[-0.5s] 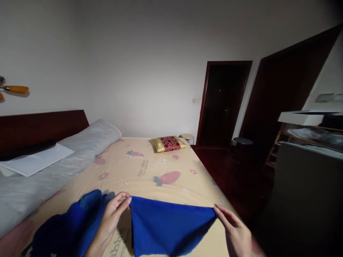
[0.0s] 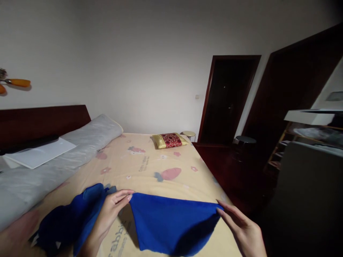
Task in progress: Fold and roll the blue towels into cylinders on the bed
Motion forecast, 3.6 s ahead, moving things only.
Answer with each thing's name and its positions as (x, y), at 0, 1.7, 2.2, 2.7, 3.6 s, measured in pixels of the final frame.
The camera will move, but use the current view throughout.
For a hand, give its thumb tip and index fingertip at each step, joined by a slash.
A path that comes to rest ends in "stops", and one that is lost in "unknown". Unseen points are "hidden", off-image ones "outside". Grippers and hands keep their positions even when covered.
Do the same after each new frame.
blue towel: (171, 224) hidden (164, 221) (165, 220) (164, 212)

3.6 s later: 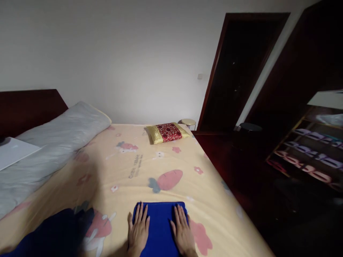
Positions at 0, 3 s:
blue towel: (161, 238) outside
left hand: (146, 219)/(147, 206) outside

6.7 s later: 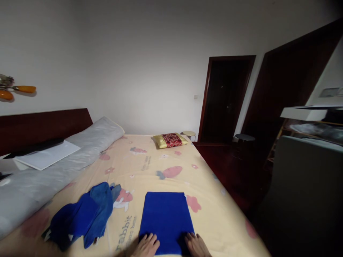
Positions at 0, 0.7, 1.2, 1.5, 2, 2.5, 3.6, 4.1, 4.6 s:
left hand: (151, 251)/(159, 242) (148, 253)/(155, 240) (154, 252)/(160, 239) (153, 246)/(159, 234) (151, 244)/(154, 236) (154, 249)/(160, 236) outside/(160, 244) (146, 249)/(153, 241) (146, 248)/(153, 234)
right hand: (188, 249)/(182, 240) (186, 253)/(181, 239) (180, 255)/(176, 237) (177, 253)/(174, 237) (189, 239)/(185, 235) (181, 248)/(178, 234) outside/(177, 247) (186, 252)/(181, 244) (188, 252)/(181, 235)

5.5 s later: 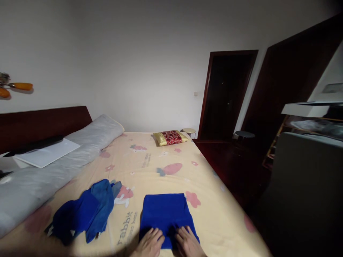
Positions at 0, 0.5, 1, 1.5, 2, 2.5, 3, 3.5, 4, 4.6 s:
blue towel: (167, 219) (166, 218) (166, 224) (166, 222) (166, 223) (166, 223) (166, 223) (166, 222) (166, 227) (166, 226)
left hand: (159, 247)/(165, 238) (145, 247)/(158, 232) (147, 243)/(154, 233) (158, 249)/(166, 234) (156, 240)/(159, 229) (147, 231)/(148, 225) (145, 225)/(145, 222) (147, 248)/(160, 234) (148, 244)/(155, 229) (147, 229)/(148, 224)
right hand: (178, 245)/(173, 238) (187, 245)/(182, 235) (189, 245)/(183, 236) (176, 251)/(172, 233) (178, 244)/(174, 231) (185, 231)/(184, 220) (187, 228)/(186, 221) (183, 240)/(177, 234) (184, 248)/(179, 238) (184, 229)/(184, 230)

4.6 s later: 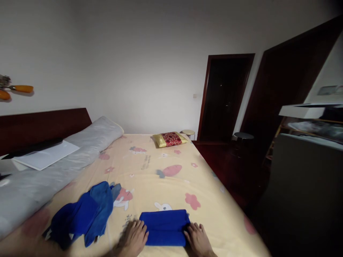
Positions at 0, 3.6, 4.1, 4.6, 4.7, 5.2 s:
left hand: (147, 232)/(147, 227) (150, 239)/(155, 231) unknown

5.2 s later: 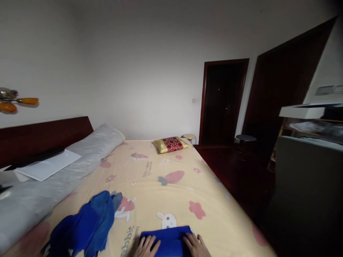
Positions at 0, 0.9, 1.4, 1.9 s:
left hand: outside/(160, 241) (146, 250)/(156, 237) outside/(149, 233) (142, 255)/(147, 239)

